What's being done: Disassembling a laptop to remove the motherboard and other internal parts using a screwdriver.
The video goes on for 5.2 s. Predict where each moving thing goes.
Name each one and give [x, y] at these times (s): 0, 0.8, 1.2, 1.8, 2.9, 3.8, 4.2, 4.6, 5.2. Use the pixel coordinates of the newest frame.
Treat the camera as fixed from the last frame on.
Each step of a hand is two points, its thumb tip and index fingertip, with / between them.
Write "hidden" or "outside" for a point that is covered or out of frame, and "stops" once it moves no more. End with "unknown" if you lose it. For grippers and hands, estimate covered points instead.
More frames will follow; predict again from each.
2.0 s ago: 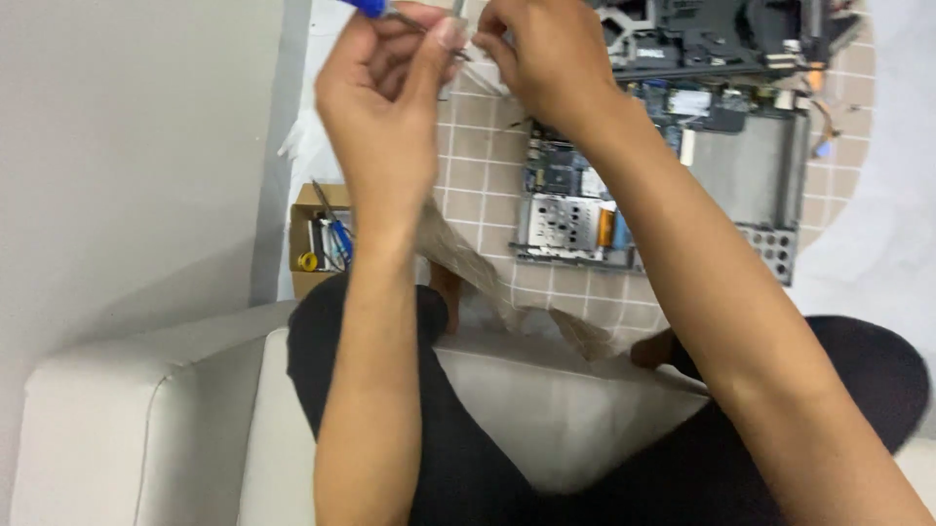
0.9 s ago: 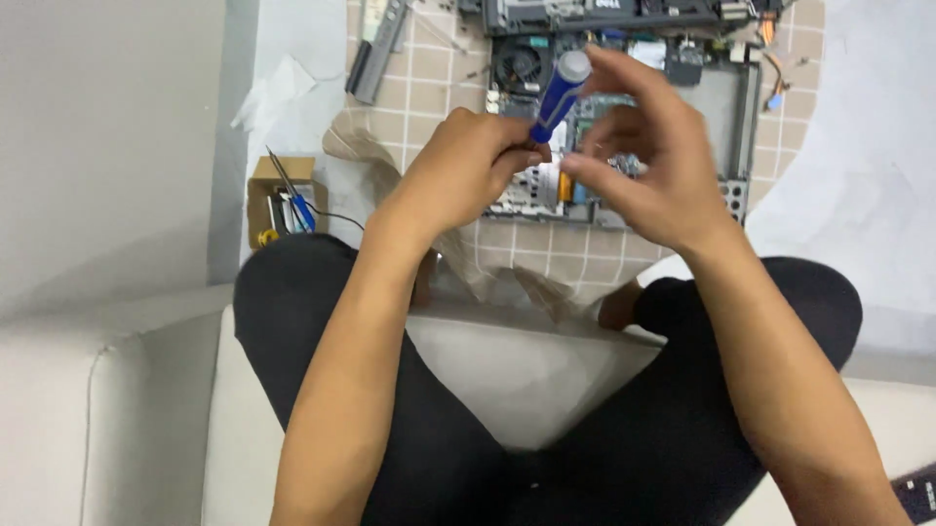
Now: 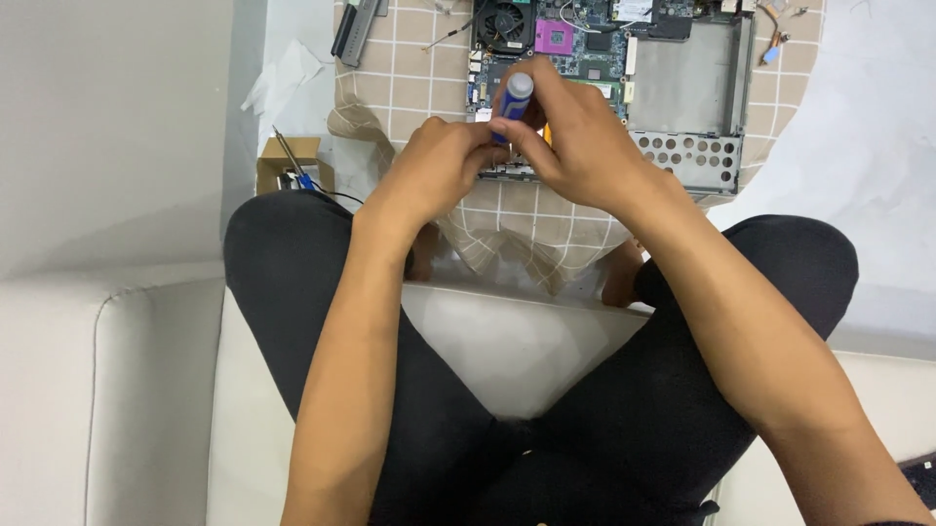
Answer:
blue and grey screwdriver: [510, 114] [507, 125] [499, 152] [504, 142] [501, 126] [432, 96] [481, 125] [493, 122] [495, 130]
left hand: [493, 155]/[500, 150] [484, 167]/[503, 159] [483, 163]/[495, 153] [497, 163]/[483, 168] [487, 167]/[492, 135] [467, 127]/[455, 121] [484, 166]/[483, 150] [489, 168]/[490, 147] [491, 169]/[492, 152]
right hand: [499, 127]/[504, 96] [479, 131]/[521, 114] [532, 140]/[479, 129] [487, 149]/[516, 114] [504, 137]/[498, 113] [526, 182]/[515, 172] [505, 137]/[499, 105] [495, 148]/[498, 123] [500, 151]/[496, 126]

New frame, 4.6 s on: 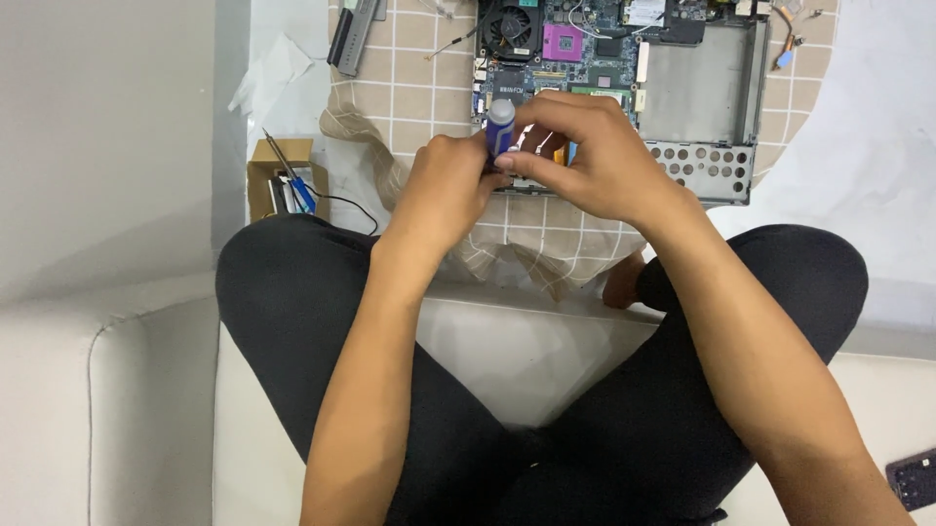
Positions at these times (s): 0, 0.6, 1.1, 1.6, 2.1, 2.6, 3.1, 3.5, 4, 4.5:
blue and grey screwdriver: [499, 136] [500, 145] [475, 135] [434, 124] [242, 91] [292, 81] [570, 116] [578, 124] [575, 126] [579, 137]
left hand: [493, 181]/[494, 159] [496, 183]/[497, 164] [500, 170]/[490, 161] [484, 158]/[473, 149] [342, 68]/[315, 74] [375, 69]/[357, 71] [550, 160]/[559, 121] [553, 164]/[564, 125] [555, 167]/[556, 147] [548, 175]/[552, 153]
right hand: [502, 167]/[505, 140] [507, 169]/[503, 143] [533, 178]/[524, 134] [509, 177]/[509, 171] outside outside [548, 159]/[562, 68] [563, 146]/[572, 121] [563, 147]/[570, 123] [553, 164]/[580, 113]

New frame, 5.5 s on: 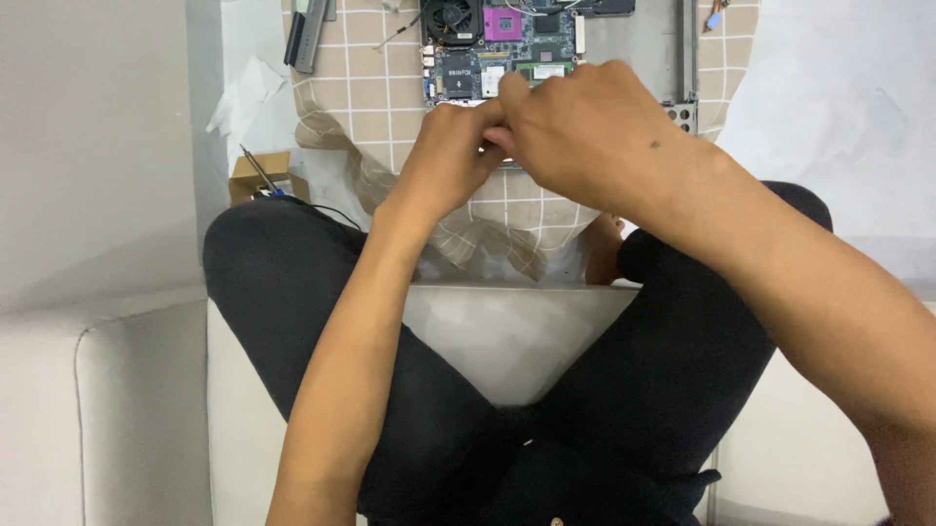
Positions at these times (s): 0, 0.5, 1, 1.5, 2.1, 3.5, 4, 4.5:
blue and grey screwdriver: hidden hidden hidden hidden [509, 125] [438, 61] [462, 34] [534, 84]
left hand: [499, 154]/[512, 130] [509, 157]/[523, 136] [512, 159]/[515, 144] [495, 159]/[499, 138] [496, 153]/[499, 147] [491, 105]/[488, 90] [498, 81]/[502, 65] [523, 135]/[515, 135]
right hand: [487, 125]/[533, 108] [516, 120]/[546, 95] [522, 128]/[533, 102] [533, 131]/[498, 135] [497, 146]/[496, 89] [543, 131]/[534, 120] [569, 91]/[561, 79] [510, 105]/[514, 82]

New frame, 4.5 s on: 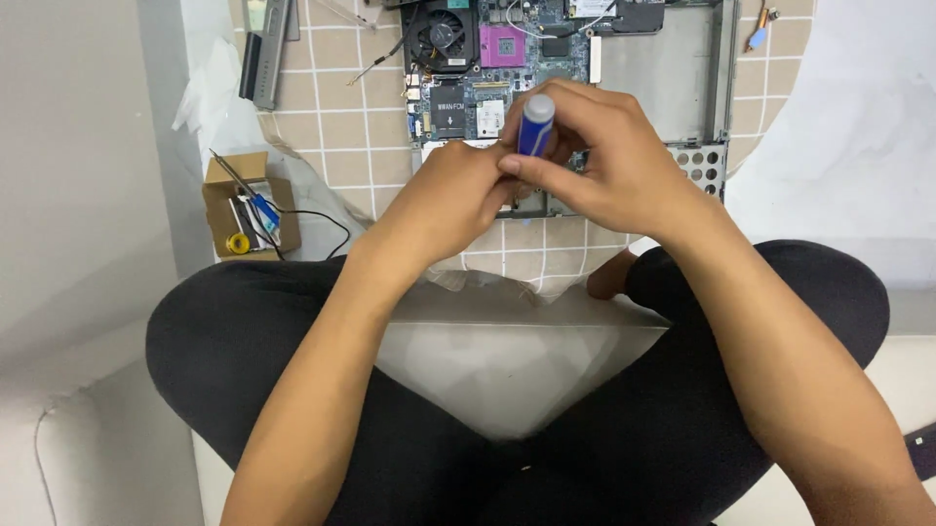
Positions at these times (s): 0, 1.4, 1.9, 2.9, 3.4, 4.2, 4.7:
blue and grey screwdriver: [534, 134] [537, 174] [422, 114] outside outside [384, 39] [462, 74]
perforated metal card cage with orange ribbon cable: [443, 148] [443, 148] [443, 148] [443, 148] [446, 182] [525, 176] [531, 164]
left hand: [520, 188]/[511, 183] [511, 203]/[523, 194] [486, 154]/[490, 144] outside [312, 4]/outside [416, 121]/[394, 36] [502, 122]/[479, 122]
right hand: [505, 167]/[510, 141] [526, 224]/[530, 158] [515, 182]/[515, 167] outside [468, 215]/[446, 136] [544, 214]/[517, 133] [519, 202]/[519, 101]

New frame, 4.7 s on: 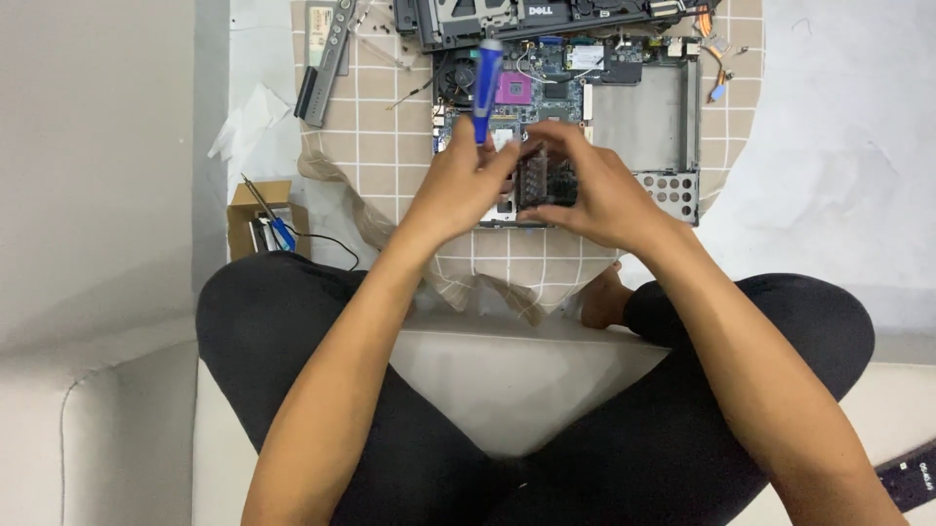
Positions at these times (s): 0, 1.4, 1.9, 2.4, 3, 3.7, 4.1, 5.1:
blue and grey screwdriver: [484, 105] [445, 108] [426, 73] outside outside [485, 11] outside [500, 113]
perforated metal card cage with orange ribbon cable: [541, 178] [492, 183] [496, 148] [489, 18] hidden hidden hidden hidden
left hand: [517, 145]/[496, 146] [471, 171]/[461, 150] [472, 139]/[457, 111] [452, 15]/outside outside [494, 21]/[511, 18] [420, 7]/[442, 22] [492, 171]/[477, 123]
right hand: [529, 215]/[532, 128] [537, 207]/[546, 163] [564, 150]/[556, 137] [625, 28]/[611, 9] [632, 64]/[634, 37] [609, 191]/[611, 166] [612, 171]/[615, 157] [607, 158]/[593, 135]

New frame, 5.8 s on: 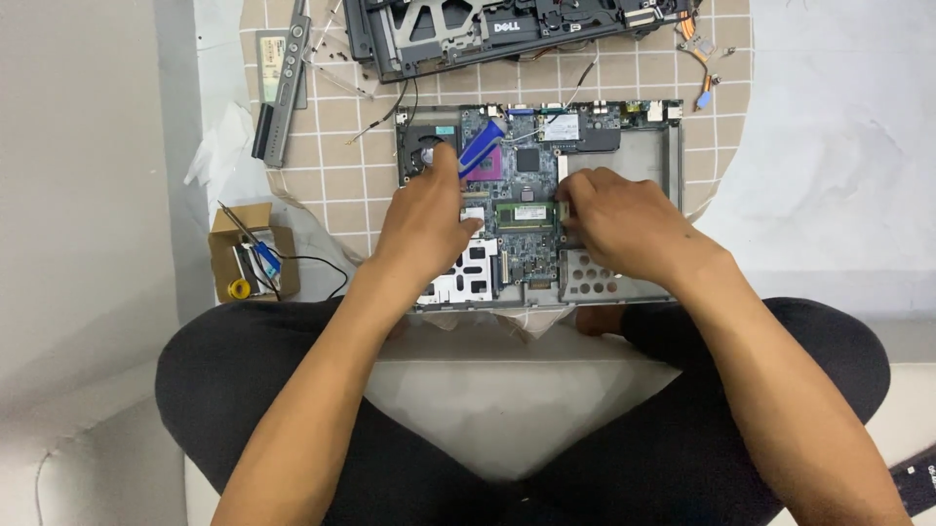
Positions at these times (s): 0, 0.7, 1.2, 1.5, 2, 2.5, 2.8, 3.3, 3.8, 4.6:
blue and grey screwdriver: [475, 152] [456, 119] [453, 114] [457, 115] [454, 109] [452, 102] [452, 103] [450, 105] [466, 119] [689, 95]
laptop base with motherboard: [541, 205] [548, 216] [549, 218] [546, 218] [549, 222] [544, 225] [545, 224] [546, 223] [542, 224] [535, 229]
left hand: [465, 224]/[449, 171] [462, 174]/[439, 150] [464, 169]/[437, 140] [467, 169]/[440, 146] [457, 135]/[443, 144] [450, 120]/[448, 142] [452, 119]/[450, 138] [452, 121]/[443, 137] [466, 138]/[456, 119] [542, 152]/[523, 69]
right hand: [580, 215]/[574, 196] [540, 139]/[530, 97] [545, 143]/[540, 117] [525, 131]/[518, 94] [494, 160]/[487, 115] [559, 158]/[530, 139] [550, 156]/[528, 111] [510, 144]/[521, 117] [542, 136]/[542, 100] [716, 111]/[718, 78]

